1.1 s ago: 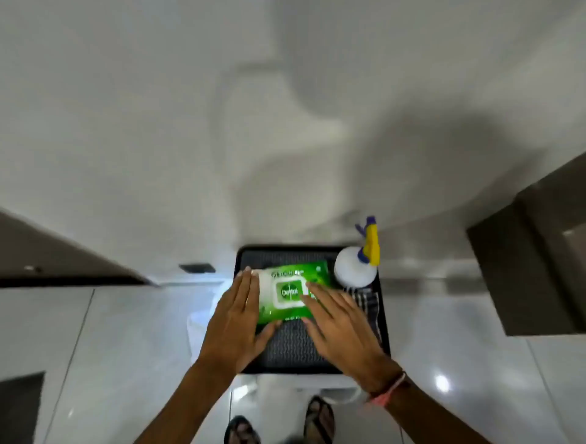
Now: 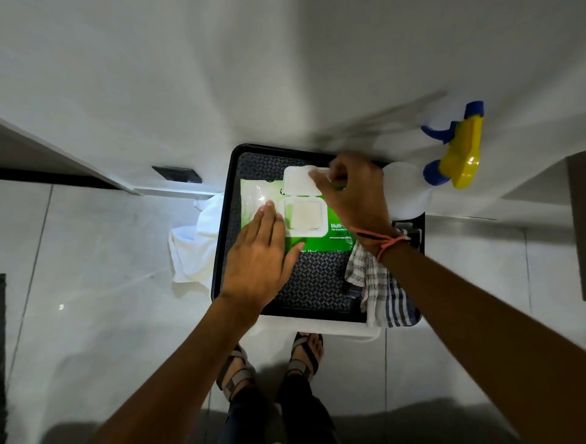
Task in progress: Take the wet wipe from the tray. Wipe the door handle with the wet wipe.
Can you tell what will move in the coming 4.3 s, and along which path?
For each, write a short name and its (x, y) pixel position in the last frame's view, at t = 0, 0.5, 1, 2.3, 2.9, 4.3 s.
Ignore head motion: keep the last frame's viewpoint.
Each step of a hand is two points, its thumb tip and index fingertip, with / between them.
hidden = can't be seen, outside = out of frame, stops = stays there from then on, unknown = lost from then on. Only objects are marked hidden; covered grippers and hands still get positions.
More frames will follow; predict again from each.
green wipes pack with white flip lid: (298, 216) (298, 216) (305, 249) hidden hidden hidden
left hand: (301, 241)/(277, 213) (301, 214)/(297, 200) (287, 200)/(292, 188) unknown
right hand: (316, 171)/(334, 177) (307, 216)/(318, 211) (313, 198)/(312, 183) unknown

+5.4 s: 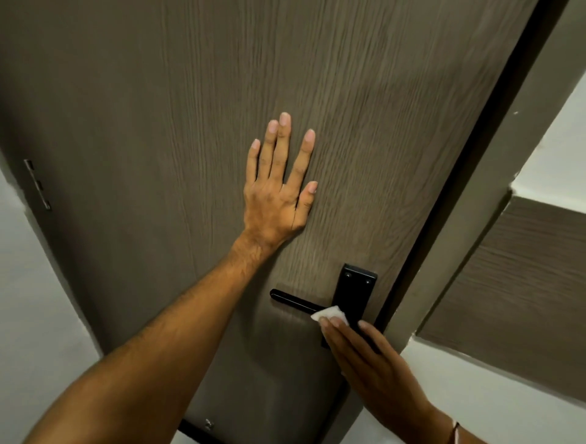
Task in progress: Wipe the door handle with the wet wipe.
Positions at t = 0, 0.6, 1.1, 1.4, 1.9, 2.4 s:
white wet wipe: (330, 316) (332, 314) (343, 323) (357, 323) (300, 303) (305, 366)
left hand: (311, 173)/(301, 128) (310, 176)/(299, 131) (310, 177)/(299, 132) (309, 177)/(298, 132) (308, 179)/(301, 134) (307, 267)/(298, 264)
right hand: (358, 357)/(335, 321) (324, 355)/(327, 323) (306, 356)/(330, 327) (291, 348)/(342, 319) (294, 324)/(292, 310) (317, 380)/(311, 373)

